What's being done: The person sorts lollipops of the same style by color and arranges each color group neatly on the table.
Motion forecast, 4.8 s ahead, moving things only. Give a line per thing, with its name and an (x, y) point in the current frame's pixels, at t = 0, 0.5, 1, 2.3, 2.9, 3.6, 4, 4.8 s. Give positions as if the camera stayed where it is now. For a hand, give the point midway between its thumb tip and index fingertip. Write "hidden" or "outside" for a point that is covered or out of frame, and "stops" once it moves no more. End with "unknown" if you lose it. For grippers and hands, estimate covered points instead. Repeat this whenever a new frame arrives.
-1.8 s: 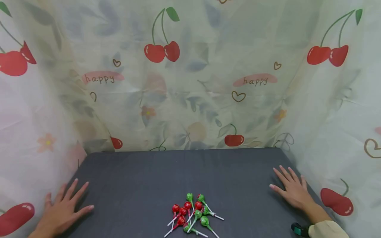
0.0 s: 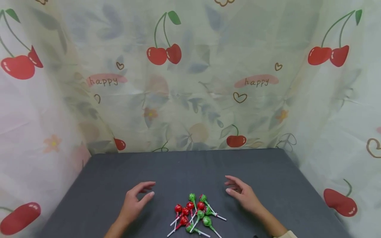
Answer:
green lollipop: (193, 199) (193, 199) (193, 199) (192, 198) (193, 197) (183, 186) (170, 177) (151, 173)
left hand: (155, 185) (175, 183) (188, 187) (194, 192) (194, 192) (184, 182) (170, 172) (153, 167)
right hand: (224, 181) (210, 186) (203, 193) stops

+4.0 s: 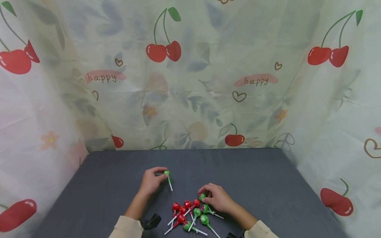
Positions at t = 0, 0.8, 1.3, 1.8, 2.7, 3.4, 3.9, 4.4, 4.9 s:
green lollipop: (168, 175) (149, 171) stops
green lollipop: (203, 198) (203, 198) (203, 197) (203, 198) (202, 197) (195, 179) (182, 174) (164, 174) (161, 175)
left hand: (168, 171) (152, 165) stops

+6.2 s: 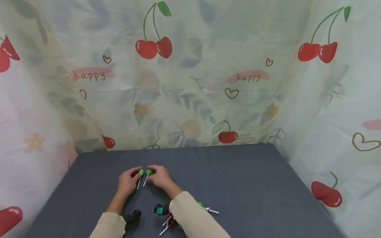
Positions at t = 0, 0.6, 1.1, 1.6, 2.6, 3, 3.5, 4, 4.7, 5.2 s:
right hand: (148, 171) (147, 172) (148, 172) (149, 172) (161, 175) (169, 180) (184, 185) (194, 197) (198, 203) (199, 206)

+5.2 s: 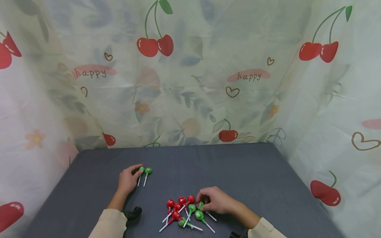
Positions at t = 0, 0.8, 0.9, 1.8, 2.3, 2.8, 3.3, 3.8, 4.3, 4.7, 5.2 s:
green lollipop: (202, 206) (200, 190) (198, 187) (179, 170) (170, 168) (162, 170) (157, 171) (155, 172) stops
right hand: (199, 203) (197, 187) (195, 184) (178, 167) (171, 164) (164, 167) (159, 167) stops

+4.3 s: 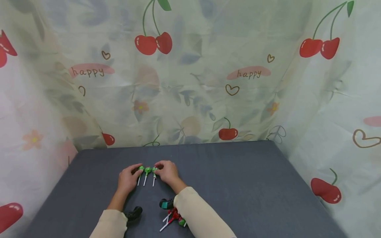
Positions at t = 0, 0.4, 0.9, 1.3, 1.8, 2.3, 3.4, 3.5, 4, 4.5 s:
right hand: (156, 167) (156, 166) (159, 167) (160, 170) (164, 174) (176, 179) (201, 207) (200, 209) (198, 211) (197, 210)

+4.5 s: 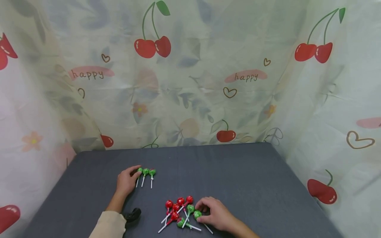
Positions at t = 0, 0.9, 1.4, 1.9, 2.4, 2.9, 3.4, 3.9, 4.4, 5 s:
green lollipop: (198, 216) (200, 208) (196, 192) (188, 180) (177, 173) (167, 172) (161, 172) stops
right hand: (196, 211) (195, 203) (192, 188) (185, 176) (175, 169) (166, 168) (161, 168) stops

